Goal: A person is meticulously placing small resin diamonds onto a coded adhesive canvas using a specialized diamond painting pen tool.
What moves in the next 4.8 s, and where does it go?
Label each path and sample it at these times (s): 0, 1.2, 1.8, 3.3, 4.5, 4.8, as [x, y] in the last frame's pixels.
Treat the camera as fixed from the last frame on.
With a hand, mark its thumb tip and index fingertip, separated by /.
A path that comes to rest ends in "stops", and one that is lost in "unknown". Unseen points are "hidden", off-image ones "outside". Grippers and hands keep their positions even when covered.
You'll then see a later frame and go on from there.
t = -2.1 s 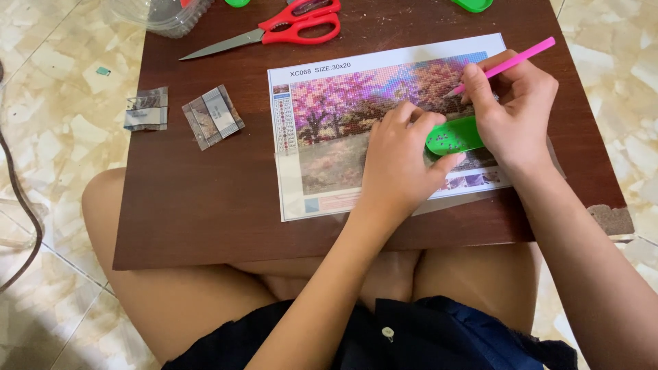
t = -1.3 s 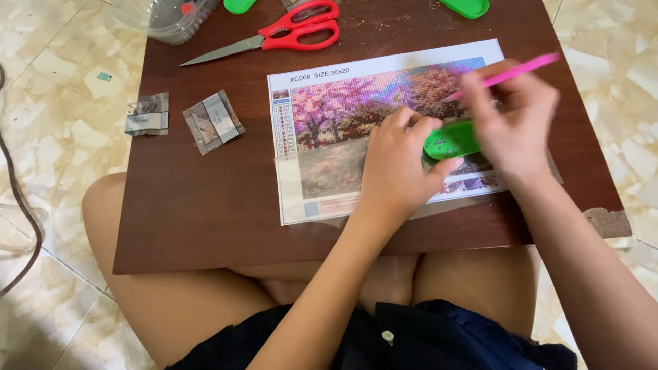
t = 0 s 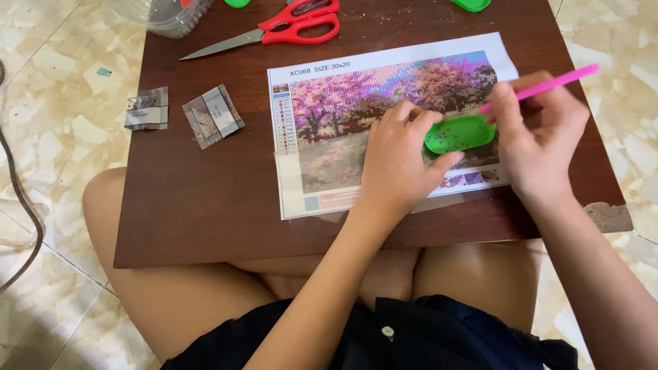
pink diamond painting pen: [535, 90] [489, 67] [522, 62] [501, 69] [490, 71] [490, 71]
right hand: [502, 81]/[496, 98] [457, 67]/[458, 81] [494, 50]/[488, 67] [468, 63]/[466, 87] [459, 68]/[457, 89] [459, 68]/[456, 90]

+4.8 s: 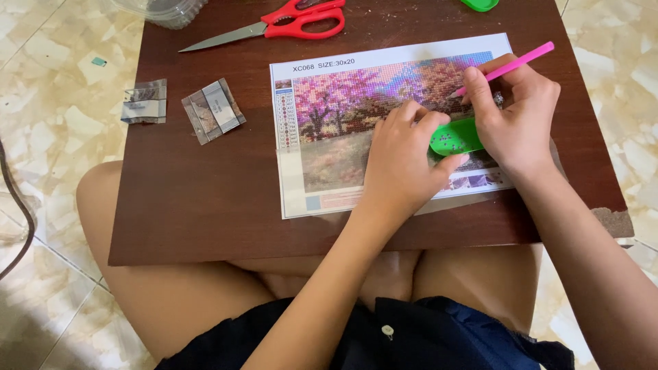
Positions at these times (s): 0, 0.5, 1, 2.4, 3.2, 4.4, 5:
pink diamond painting pen: [502, 71] [568, 94] [506, 80] [511, 80] [527, 110] [506, 70] [504, 70]
right hand: [470, 67]/[466, 89] [537, 77]/[528, 95] [474, 74]/[469, 90] [475, 72]/[468, 89] [492, 106]/[488, 126] [474, 67]/[471, 89] [470, 68]/[469, 88]

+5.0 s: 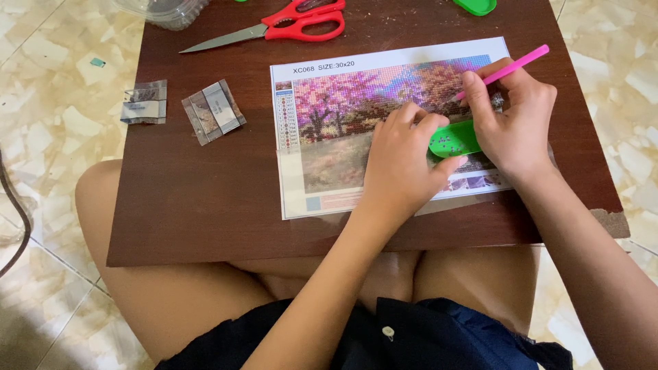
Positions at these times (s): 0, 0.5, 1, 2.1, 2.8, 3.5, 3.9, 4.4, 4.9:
pink diamond painting pen: [500, 73] [563, 92] [553, 109] [561, 105] [516, 77] [528, 77] stops
right hand: [467, 72]/[466, 91] [532, 77]/[522, 97] [524, 97]/[521, 118] [531, 95]/[524, 113] [487, 64]/[478, 92] [501, 65]/[490, 88] [509, 63]/[498, 87] [502, 62]/[495, 84] [500, 65]/[496, 85]

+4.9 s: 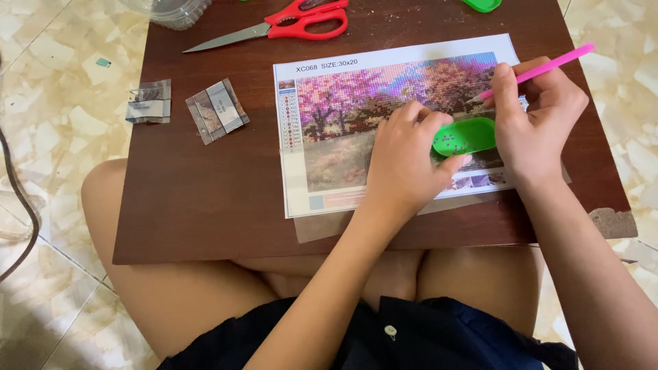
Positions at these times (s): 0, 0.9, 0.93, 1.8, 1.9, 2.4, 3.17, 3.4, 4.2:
pink diamond painting pen: [533, 74] [511, 74] [512, 73] [548, 63] [547, 62] [512, 68] [508, 64] [511, 75] [570, 94]
right hand: [503, 62]/[498, 83] [477, 66]/[470, 91] [478, 65]/[470, 91] [520, 47]/[510, 68] [519, 48]/[509, 68] [479, 59]/[472, 86] [479, 58]/[474, 78] [495, 59]/[476, 71] [560, 77]/[524, 71]

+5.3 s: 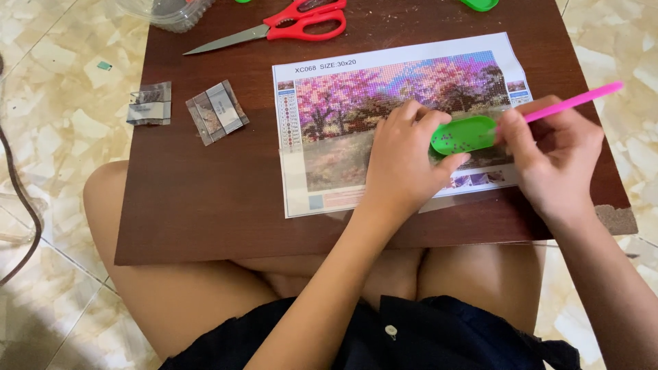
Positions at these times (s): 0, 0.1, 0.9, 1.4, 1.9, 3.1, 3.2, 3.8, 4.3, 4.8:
pink diamond painting pen: [555, 108] [563, 95] [529, 51] [519, 53] [519, 55] [502, 90] [508, 90] [577, 81] [574, 81] [569, 84]
green tray with resin diamonds: [465, 135] [466, 135] [465, 135] [465, 136] [464, 135] [464, 135] [463, 134] [467, 112] [486, 116] [486, 112]
diamond painting canvas with pink trees: [398, 125] [398, 125] [398, 125] [398, 125] [398, 125] [398, 125] [398, 125] [404, 115] stops
left hand: [463, 157]/[447, 121] [465, 156]/[447, 121] [463, 157]/[446, 122] [462, 157]/[447, 123] [462, 157]/[446, 121] [463, 156]/[446, 123] [463, 157]/[445, 122] [464, 133]/[449, 98] [469, 139]/[462, 113] [479, 134]/[465, 98]
right hand: [509, 108]/[501, 132] [515, 93]/[508, 115] [491, 55]/[491, 63] [480, 60]/[488, 70] [480, 56]/[484, 68] [483, 74]/[471, 80] [487, 72]/[469, 80] [554, 59]/[524, 66] [552, 60]/[529, 65] [529, 73]/[518, 97]

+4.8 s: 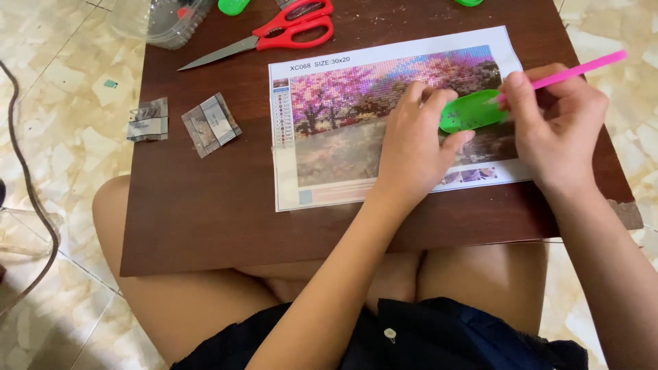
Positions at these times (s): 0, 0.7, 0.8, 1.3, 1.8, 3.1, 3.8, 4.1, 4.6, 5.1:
pink diamond painting pen: [555, 78] [530, 87] [544, 84] [531, 29] [515, 30] [514, 76] [523, 27] [518, 29] [495, 27] [539, 71]
right hand: [513, 70]/[504, 94] [494, 86]/[492, 105] [503, 80]/[496, 107] [499, 24]/[494, 50] [475, 33]/[477, 59] [473, 80]/[476, 92] [484, 26]/[482, 57] [483, 30]/[483, 56] [464, 41]/[474, 54] [499, 70]/[492, 96]

